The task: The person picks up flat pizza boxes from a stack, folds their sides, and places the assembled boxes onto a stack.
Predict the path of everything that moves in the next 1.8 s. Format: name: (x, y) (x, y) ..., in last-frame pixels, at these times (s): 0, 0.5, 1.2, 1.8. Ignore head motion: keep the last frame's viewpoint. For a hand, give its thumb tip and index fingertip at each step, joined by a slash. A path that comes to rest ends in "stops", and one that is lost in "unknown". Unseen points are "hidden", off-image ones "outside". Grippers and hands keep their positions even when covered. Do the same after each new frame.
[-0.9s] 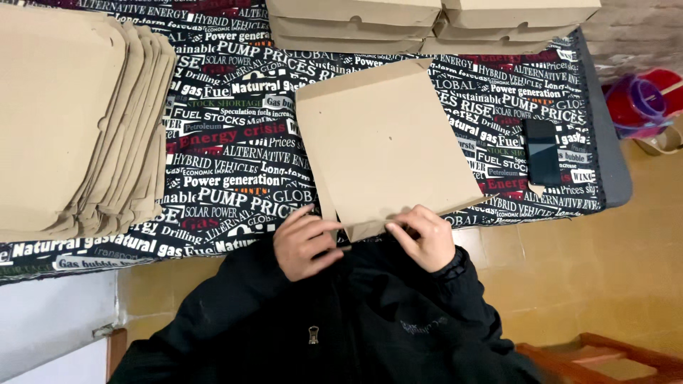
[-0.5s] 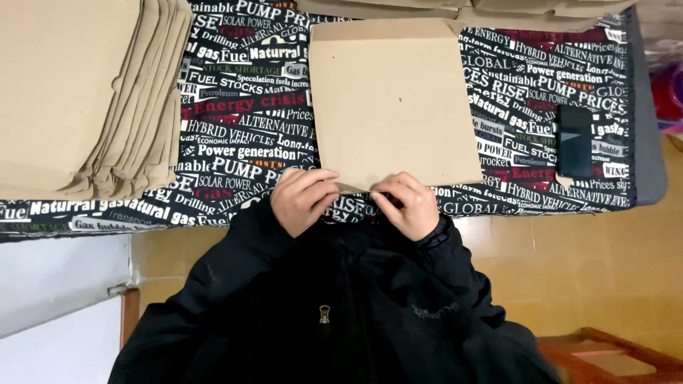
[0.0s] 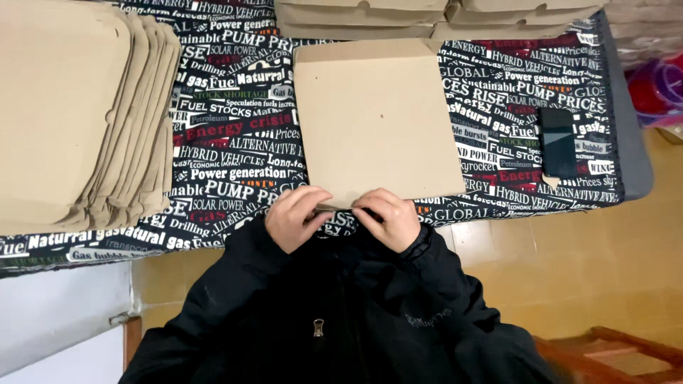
left hand: (335, 214)/(333, 199) (324, 207)/(321, 198) (278, 68)/(280, 55) (295, 72)/(296, 60)
right hand: (353, 210)/(353, 207) (356, 215)/(353, 204) (370, 218)/(366, 215) (371, 217)/(368, 213)

